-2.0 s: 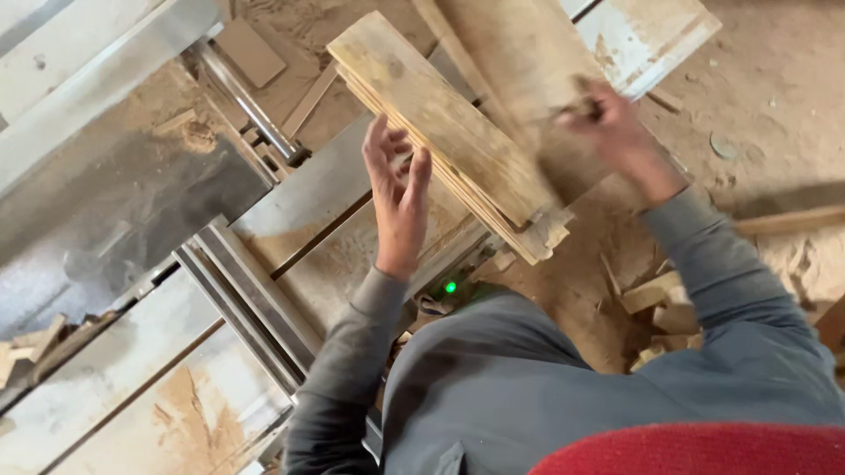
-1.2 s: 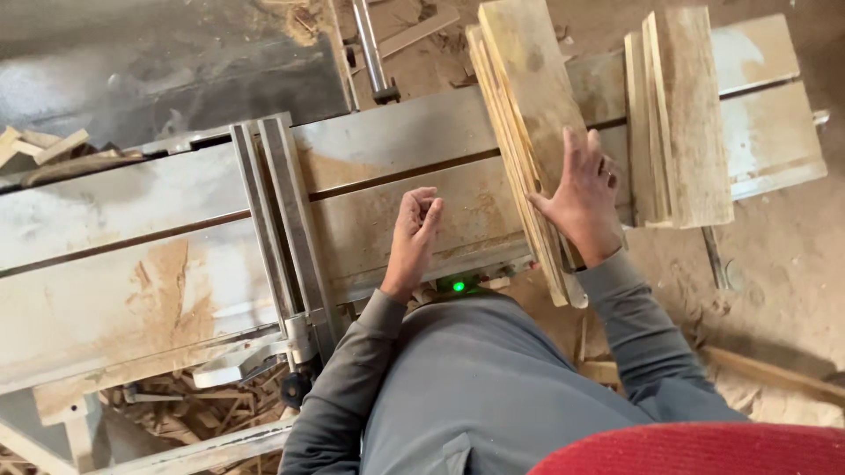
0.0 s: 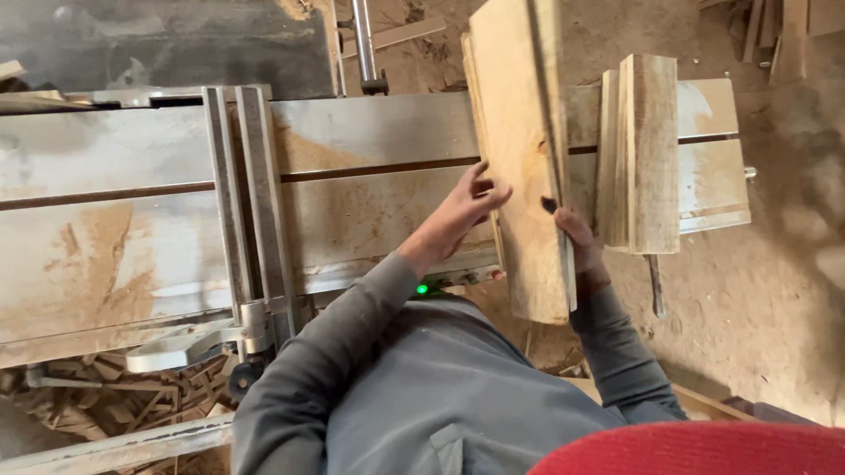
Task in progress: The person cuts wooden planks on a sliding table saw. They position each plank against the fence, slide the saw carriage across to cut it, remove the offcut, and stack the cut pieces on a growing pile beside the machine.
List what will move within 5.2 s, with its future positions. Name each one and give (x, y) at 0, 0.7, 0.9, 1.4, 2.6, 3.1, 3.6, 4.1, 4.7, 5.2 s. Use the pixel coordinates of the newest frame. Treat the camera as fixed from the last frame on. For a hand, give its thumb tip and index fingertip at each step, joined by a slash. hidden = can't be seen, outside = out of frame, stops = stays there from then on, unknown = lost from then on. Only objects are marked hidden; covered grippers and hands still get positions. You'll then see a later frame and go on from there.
yellowish wooden plank: (554, 132) (528, 133) (530, 134) (538, 87) (89, 297) (213, 233) (241, 200) (229, 216) (239, 210) (249, 192)
wooden plank with dark knot: (518, 158) (439, 173) (457, 185) (421, 165) stops
metal flip stop: (185, 348) (185, 348) (185, 348) (185, 348) (177, 333) (210, 336) (175, 348) (191, 344) stops
left hand: (502, 187)/(486, 167) (441, 170)/(421, 165) (452, 184)/(430, 176) (501, 156)/(469, 118) (43, 325)/(14, 289) (177, 231)/(154, 203) (216, 215)/(177, 184) (213, 373)/(187, 336) (216, 356)/(191, 337) (238, 392)/(199, 371)
right hand: (556, 206)/(532, 192) (512, 197)/(555, 153) (509, 188)/(551, 142) (509, 156)/(555, 93) (193, 352)/(153, 323) (274, 348)/(234, 328) (226, 361)/(184, 348) (188, 91)/(179, 68) (197, 85)/(195, 77) (222, 68)/(215, 68)

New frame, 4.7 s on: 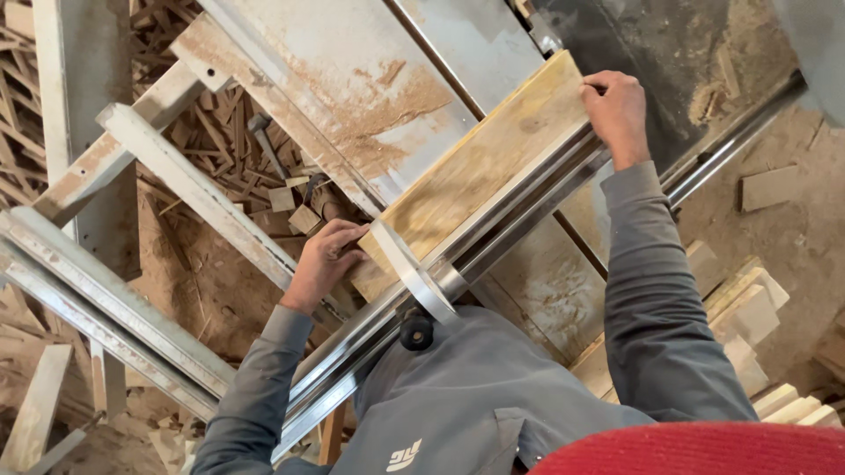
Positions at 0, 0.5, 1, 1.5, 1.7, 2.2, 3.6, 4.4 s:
yellowish wooden plank: (478, 172) (483, 171) (490, 156) (503, 148) stops
left hand: (365, 255)/(370, 226) (346, 290)/(342, 247) (369, 266)/(366, 231) (382, 248)/(390, 214) (392, 251)/(393, 212) (395, 254)/(392, 214) (394, 251)/(388, 218) (473, 158)/(460, 146)
right hand: (582, 84)/(585, 75) (598, 84)/(592, 75) (597, 80)/(597, 68) (596, 74)/(603, 63) (598, 73)/(608, 54) (592, 71)/(611, 52) (589, 74)/(614, 50) (465, 229)/(468, 224)

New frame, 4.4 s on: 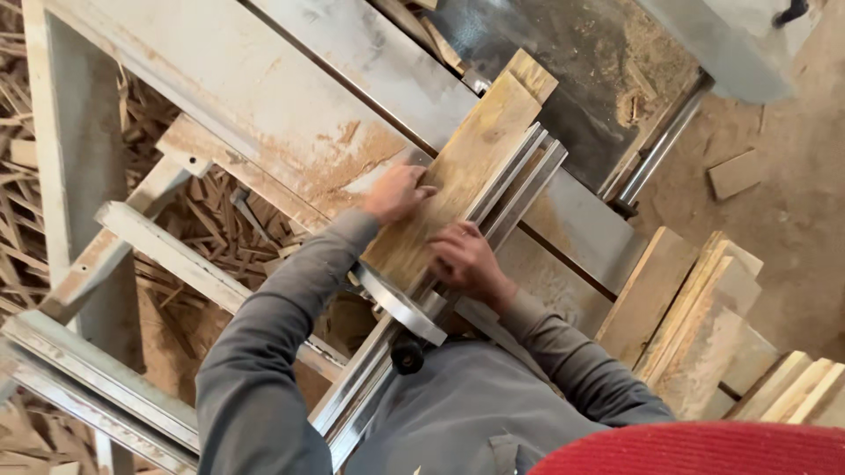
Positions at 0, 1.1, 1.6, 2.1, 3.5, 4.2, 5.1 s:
yellowish wooden plank: (459, 174) (454, 177) (447, 184) (457, 197) (524, 277) (533, 266) (546, 252)
small wood offcuts: hidden (520, 87) (520, 87) (520, 87) (513, 103) (637, 116) hidden
sliding saw carriage with fence: (495, 214) (500, 211) (502, 211) (517, 220) (596, 305) stops
left hand: (433, 192)/(420, 183) (422, 191)/(411, 184) (423, 187)/(410, 179) (435, 193)/(423, 186) (508, 280)/(495, 270) (567, 218)/(527, 175) (297, 391)/(274, 384)
right hand: (433, 251)/(435, 246) (422, 265)/(433, 265) (422, 261)/(431, 261) (435, 273)/(441, 271) (569, 121)/(518, 69) (696, 167)/(695, 87) (633, 237)/(643, 214)

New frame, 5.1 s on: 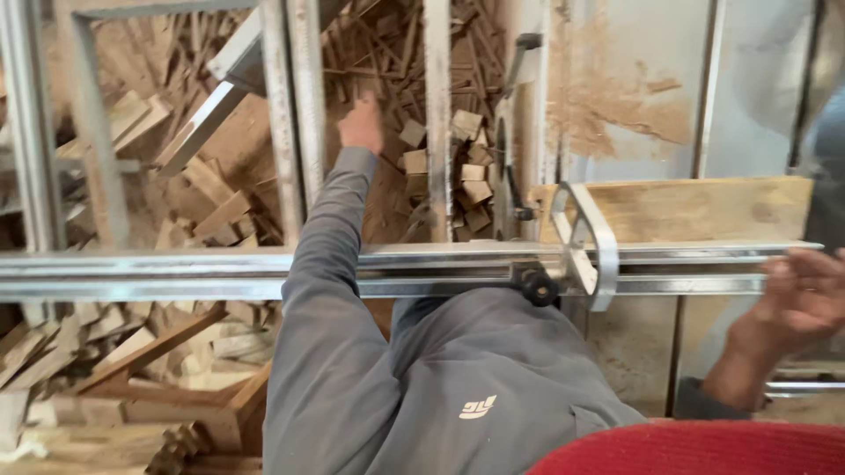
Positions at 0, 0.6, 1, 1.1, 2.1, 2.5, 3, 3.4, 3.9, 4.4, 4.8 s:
yellowish wooden plank: (680, 211) (639, 208) (663, 201) (686, 198) (700, 197) (662, 210) (650, 216) (646, 217) (631, 215) (641, 193) (634, 186)
sliding saw carriage with fence: (680, 270) (680, 270) (680, 270) (680, 270) (680, 270) (680, 270) (680, 270) (680, 270) (666, 273) (686, 257) (674, 253)
left hand: (379, 121)/(371, 98) (559, 126)/(561, 114) (577, 131)/(577, 122) (593, 135)/(593, 129) (612, 184)/(615, 167) (553, 198)/(563, 181) (586, 209)/(579, 187) (608, 216)/(605, 185) (598, 214)/(607, 182) (596, 197)/(606, 160) (595, 189)/(604, 153)
right hand: (779, 262)/(815, 253) (766, 211)/(785, 206) (825, 214)/outside outside (673, 229)/(731, 220) (783, 216)/(801, 204) (786, 219)/(784, 215) (782, 222)/(783, 218) (730, 245)/(761, 243) (586, 229)/(593, 229) (584, 229)/(592, 223)

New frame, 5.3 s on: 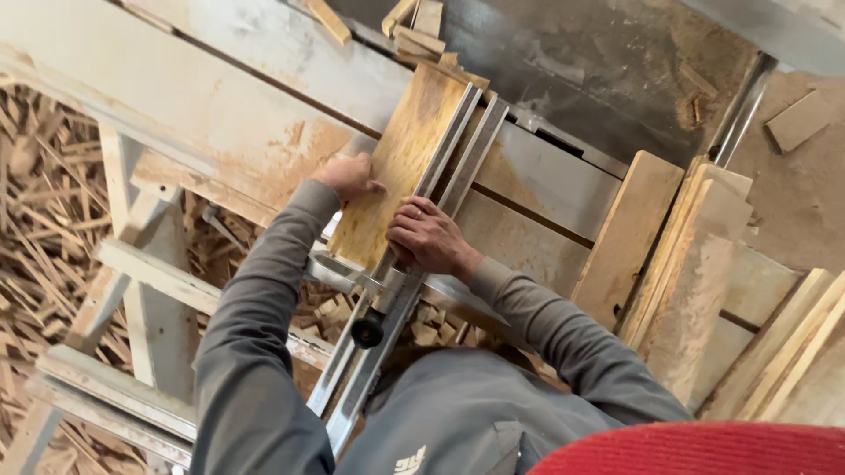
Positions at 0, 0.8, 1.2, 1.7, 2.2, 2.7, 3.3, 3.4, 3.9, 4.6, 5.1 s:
yellowish wooden plank: (399, 165) (412, 161) (407, 149) (434, 105) (725, 306) outside (844, 342) (840, 341) (798, 329) (781, 320) (795, 338)
stack of cut planks: (786, 354) (786, 354) (786, 354) (786, 354) (786, 354) (786, 354) outside outside (810, 348) (771, 330) (783, 346)
sliding saw carriage with fence: (449, 182) (462, 174) (465, 167) (474, 175) stops
left hand: (388, 189)/(364, 168) (403, 192)/(387, 180) (412, 179)/(396, 176) (429, 141)/(432, 118) (711, 316)/(711, 296) outside/(825, 340) (804, 349)/(795, 321) (809, 360)/(798, 335) (741, 330)/(724, 322) (758, 336)/(734, 321) (749, 327)/(728, 317)
right hand: (393, 242)/(390, 236) (403, 233)/(406, 227) (399, 233)/(404, 224) (429, 249)/(432, 232) (713, 451)/(721, 444) outside/(823, 467) (810, 424)/(789, 376) (795, 411)/(777, 370) (718, 409)/(734, 376) (676, 417)/(712, 396) (708, 432)/(738, 406)

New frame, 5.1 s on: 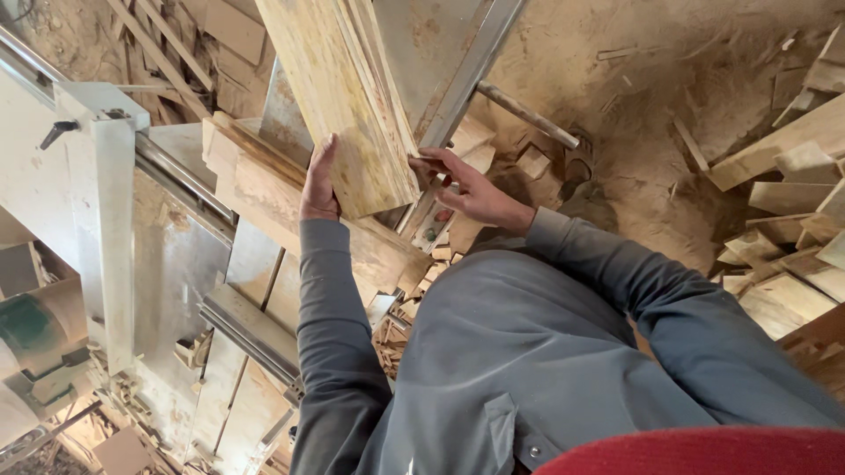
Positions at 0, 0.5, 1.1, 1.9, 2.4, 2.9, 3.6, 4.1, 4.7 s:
yellowish wooden plank: (330, 90) (331, 88) (333, 87) (340, 93) (380, 130) (478, 169) outside outside outside
stack of cut planks: (350, 90) (349, 88) (350, 87) (350, 87) (381, 129) (493, 155) outside outside outside
left hand: (332, 135)/(348, 123) (331, 137)/(346, 123) (330, 137)/(344, 122) (364, 145)/(373, 131) (361, 142)/(374, 124) (487, 233)/(517, 199) outside outside outside
right hand: (443, 193)/(419, 148) (441, 194)/(417, 150) (438, 200)/(415, 157) (432, 174)/(439, 136) (418, 160)/(410, 113) (524, 286)/(582, 185) outside outside outside

